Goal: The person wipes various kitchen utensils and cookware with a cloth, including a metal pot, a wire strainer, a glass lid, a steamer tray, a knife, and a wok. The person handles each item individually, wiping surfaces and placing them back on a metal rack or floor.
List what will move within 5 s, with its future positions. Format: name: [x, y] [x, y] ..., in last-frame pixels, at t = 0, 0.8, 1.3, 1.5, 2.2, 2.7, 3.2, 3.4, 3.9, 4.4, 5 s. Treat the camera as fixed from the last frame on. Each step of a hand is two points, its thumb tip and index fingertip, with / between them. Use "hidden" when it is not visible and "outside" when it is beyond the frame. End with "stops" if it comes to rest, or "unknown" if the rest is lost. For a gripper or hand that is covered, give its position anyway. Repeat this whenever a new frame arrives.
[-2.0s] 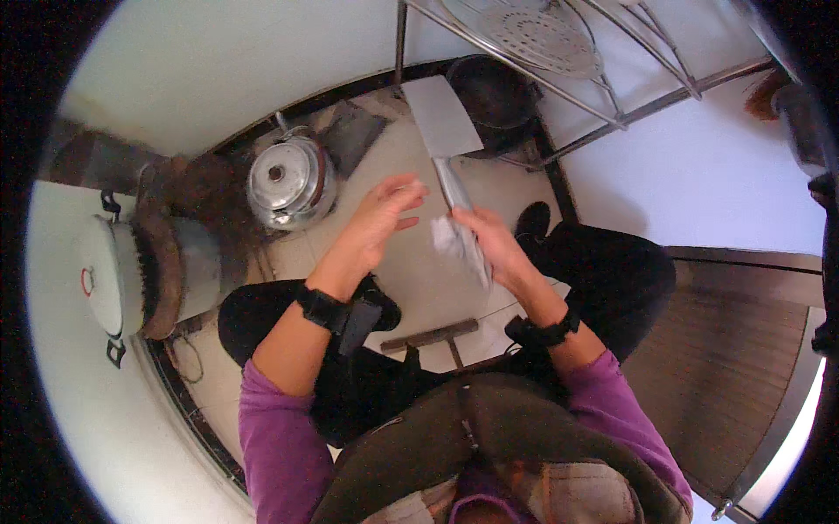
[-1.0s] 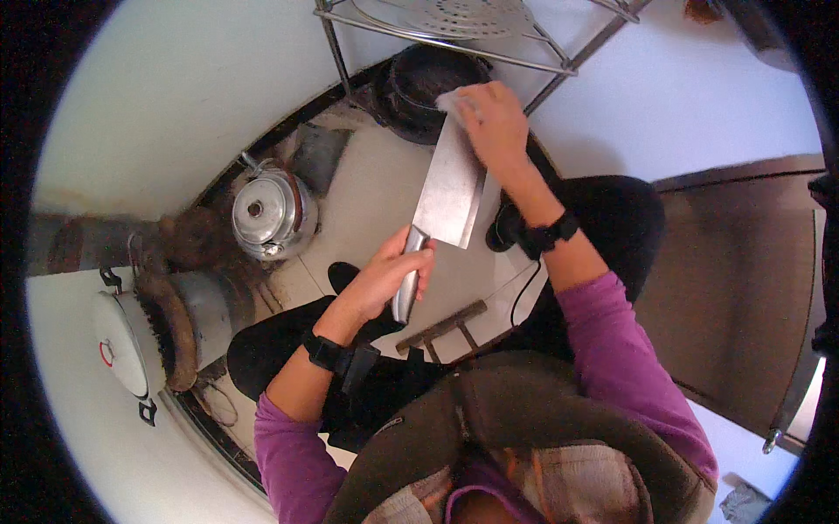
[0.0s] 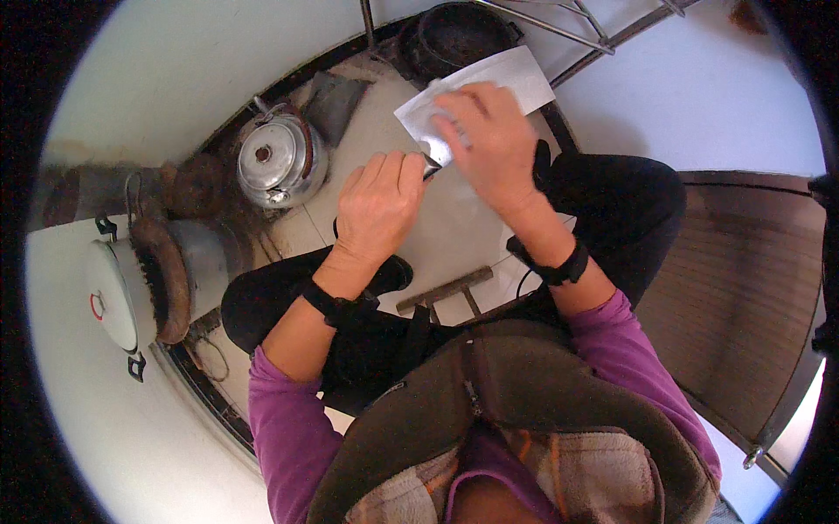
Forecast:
steel cleaver: [459, 111] [393, 83] [357, 86] [337, 90] [352, 81] outside outside outside outside outside outside
white wiping cloth: [439, 115] [475, 137] [401, 145] [417, 153] [441, 203] [482, 136] [480, 24] [485, 0] outside outside [488, 118]
left hand: [424, 182]/[413, 163] [381, 130]/[406, 135] [395, 145]/[401, 131] [382, 141]/[390, 126] [376, 141]/[385, 123] [382, 124]/[397, 107] [390, 128]/[404, 119] [386, 126]/[400, 118] [380, 121]/[394, 120] [373, 116]/[390, 117] [372, 127]/[383, 130]
right hand: [445, 120]/[447, 102] [488, 105]/[482, 103] [397, 166]/[402, 132] [405, 172]/[414, 137] [407, 196]/[410, 192] [459, 111]/[454, 110] outside/[454, 8] outside outside outside [471, 83]/[474, 104]

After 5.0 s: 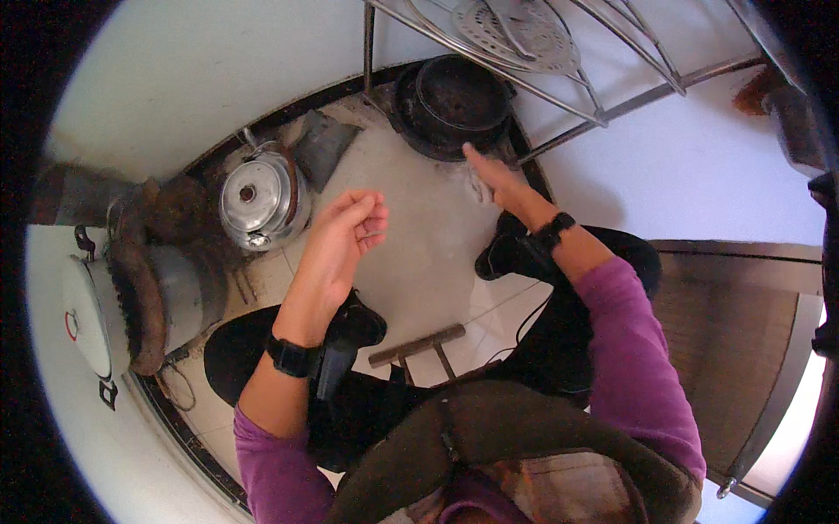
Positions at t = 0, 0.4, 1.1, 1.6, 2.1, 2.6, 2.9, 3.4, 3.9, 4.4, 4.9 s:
white wiping cloth: [477, 183] [465, 146] [479, 167] [544, 231] [536, 241] [538, 231] [538, 226] [542, 225] [546, 222] [557, 208] [545, 214]
dark metal pot: [461, 97] [461, 95] [449, 106] [440, 180] [426, 199] [437, 186] [441, 178] [441, 168] [447, 159] [446, 138] [445, 126]
wooden lattice steamer rack: hidden hidden hidden [434, 160] [430, 174] [422, 211] [319, 198] [221, 167] [224, 161] [218, 153] [206, 155]
small metal spoon: hidden hidden hidden hidden hidden [453, 210] [444, 213] [442, 197] [445, 185] hidden hidden
left hand: [368, 195]/[378, 198] [368, 197]/[378, 202] [380, 187]/[385, 189] [433, 209]/[435, 190] [412, 179]/[407, 161] [419, 194]/[414, 187] [297, 164]/[289, 148] [181, 163]/[186, 143] [192, 150]/[191, 147] [185, 150]/[182, 148] [179, 160]/[175, 157]
right hand: [464, 147]/[464, 167] [466, 127]/[464, 138] [473, 144]/[473, 145] [517, 184]/[513, 174] [506, 187]/[502, 150] [511, 180]/[501, 152] [512, 174]/[504, 156] [520, 168]/[513, 141] [528, 164]/[520, 134] [517, 171]/[506, 173] [512, 172]/[489, 182]

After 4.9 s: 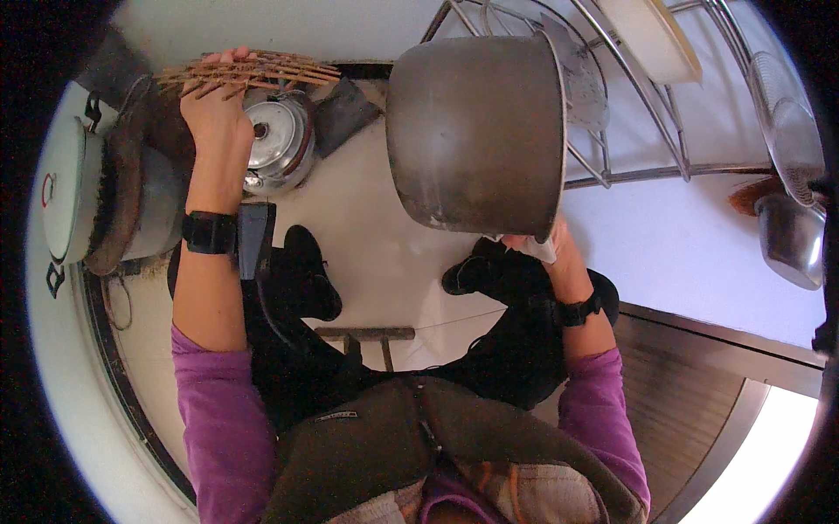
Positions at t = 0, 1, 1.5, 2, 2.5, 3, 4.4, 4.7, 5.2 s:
white wiping cloth: [535, 246] [513, 248] [472, 271] [467, 293] [486, 286] [502, 283] [546, 228] stops
dark metal pot: [478, 136] [445, 160] [405, 212] [397, 251] [427, 247] [431, 253] [376, 178] [387, 199] [383, 212]
wooden lattice steamer rack: [249, 72] [253, 74] [422, 224] [394, 235] [422, 227] [417, 226] [363, 176] [372, 194] [369, 215]
small metal spoon: hidden [469, 166] [441, 213] [411, 266] [435, 249] [441, 249] [384, 191] [380, 215] [378, 231]
left hand: [223, 65]/[219, 60] [237, 54]/[232, 48] [413, 213]/[430, 208] [390, 239]/[401, 231] [401, 213]/[405, 176] [372, 221]/[354, 210] [315, 197]/[314, 195] [325, 215]/[322, 211] [329, 240]/[333, 234]
right hand: [518, 199]/[495, 201] [508, 198]/[504, 193] [459, 227]/[456, 230] [447, 254]/[443, 247] [469, 254]/[466, 254] [472, 243]/[475, 247] [554, 182]/[554, 191] [549, 186]/[546, 188] [537, 198]/[542, 189]

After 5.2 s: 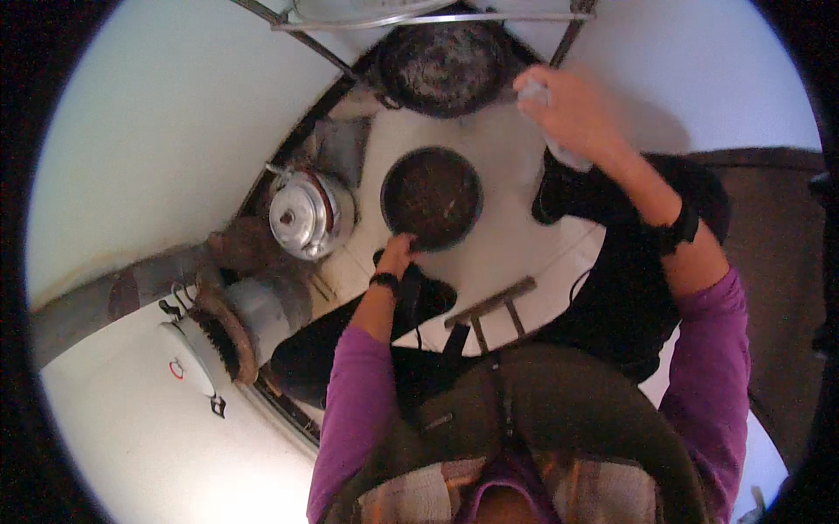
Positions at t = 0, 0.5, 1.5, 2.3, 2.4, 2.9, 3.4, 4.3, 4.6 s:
white wiping cloth: [551, 124] [557, 139] [450, 47] [467, 54] [485, 59] [440, 107] [386, 86] [478, 42] [504, 33]
left hand: [413, 245]/[415, 237] [404, 228]/[400, 233] [403, 110]/[396, 110] stops
right hand: [520, 104]/[523, 87] [517, 110]/[518, 100] [445, 46]/[457, 34] [477, 64]/[465, 57] [488, 68]/[477, 58] [439, 90]/[427, 82] [403, 86]/[384, 81] [441, 27]/[417, 18] [506, 28]/[499, 14]

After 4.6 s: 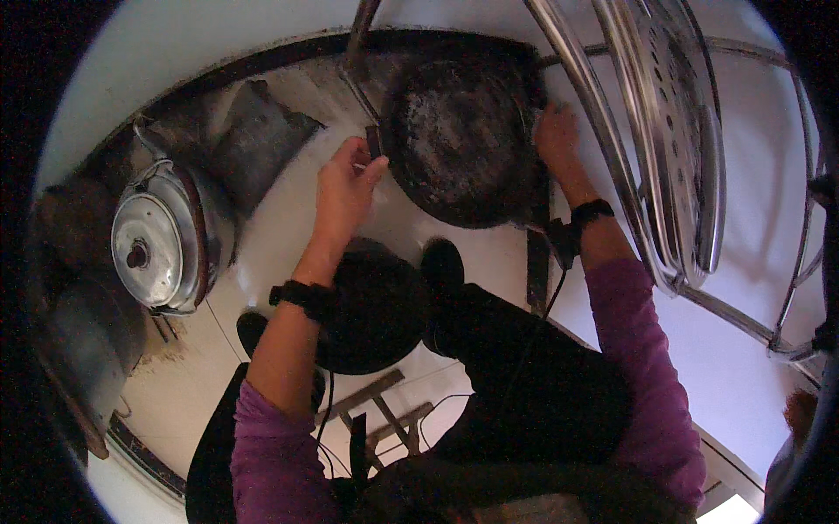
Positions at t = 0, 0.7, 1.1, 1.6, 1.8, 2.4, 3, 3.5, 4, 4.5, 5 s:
white wiping cloth: [535, 124] [507, 206] [398, 158] [397, 120] [367, 161] [436, 160] [563, 104] [540, 107] [531, 175] [433, 174] [552, 154]
left hand: [382, 160]/[370, 151] [377, 151]/[367, 149] [367, 147]/[366, 145] [334, 144]/[357, 145] [336, 142]/[356, 144] [346, 140]/[352, 131] [356, 142]/[359, 136] [350, 126]/[354, 121] [353, 133]/[357, 126] [359, 149]/[353, 138] [376, 142]/[369, 134]
right hand: [543, 122]/[550, 105] [510, 214]/[514, 193] [411, 160]/[409, 137] [404, 139]/[401, 116] [385, 169]/[381, 147] [450, 171]/[439, 148] [561, 112]/[563, 96] [552, 121]/[550, 103] [524, 183]/[533, 170] [442, 173]/[439, 158] [546, 121]/[552, 108]

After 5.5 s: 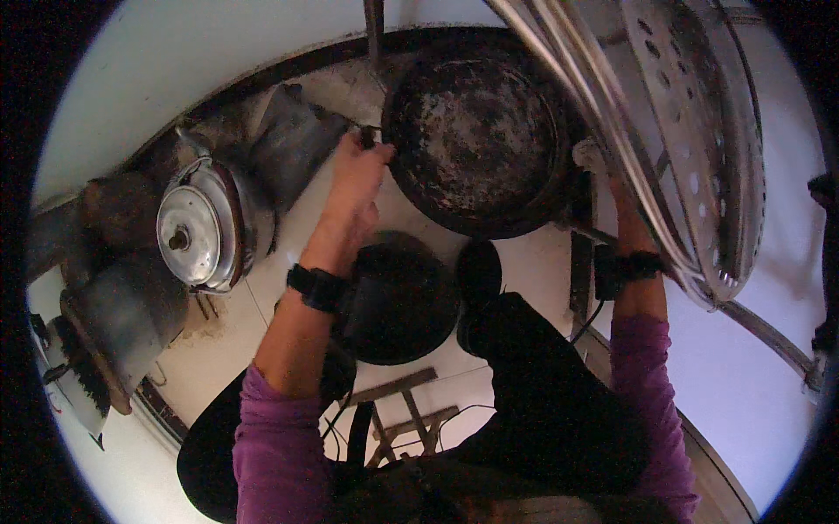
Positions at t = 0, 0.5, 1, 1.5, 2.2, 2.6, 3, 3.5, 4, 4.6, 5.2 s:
white wiping cloth: [587, 156] [592, 221] [544, 307] [534, 302] [535, 304] [543, 303] [540, 303] [532, 304] [543, 298] [595, 219] [601, 177]
worn black two-handled wok: [480, 139] [419, 224] [383, 319] [380, 306] [375, 305] [370, 298] [371, 305] [374, 311] [377, 302] [422, 185] [471, 117]
left hand: [386, 144]/[374, 131] [249, 265]/[252, 258] [269, 391]/[268, 393] [260, 371]/[274, 382] [262, 370]/[276, 384] [249, 370]/[265, 388] [252, 371]/[267, 389] [259, 372]/[271, 388] [252, 372]/[267, 389] [245, 187]/[248, 206] [363, 68]/[359, 82]
right hand: [598, 160]/[601, 137] [597, 220]/[579, 173] [532, 301]/[514, 279] [524, 299]/[503, 276] [527, 298]/[509, 275] [538, 295]/[519, 268] [532, 297]/[515, 272] [526, 297]/[508, 272] [537, 289]/[520, 262] [614, 219]/[613, 185] [625, 200]/[620, 179]

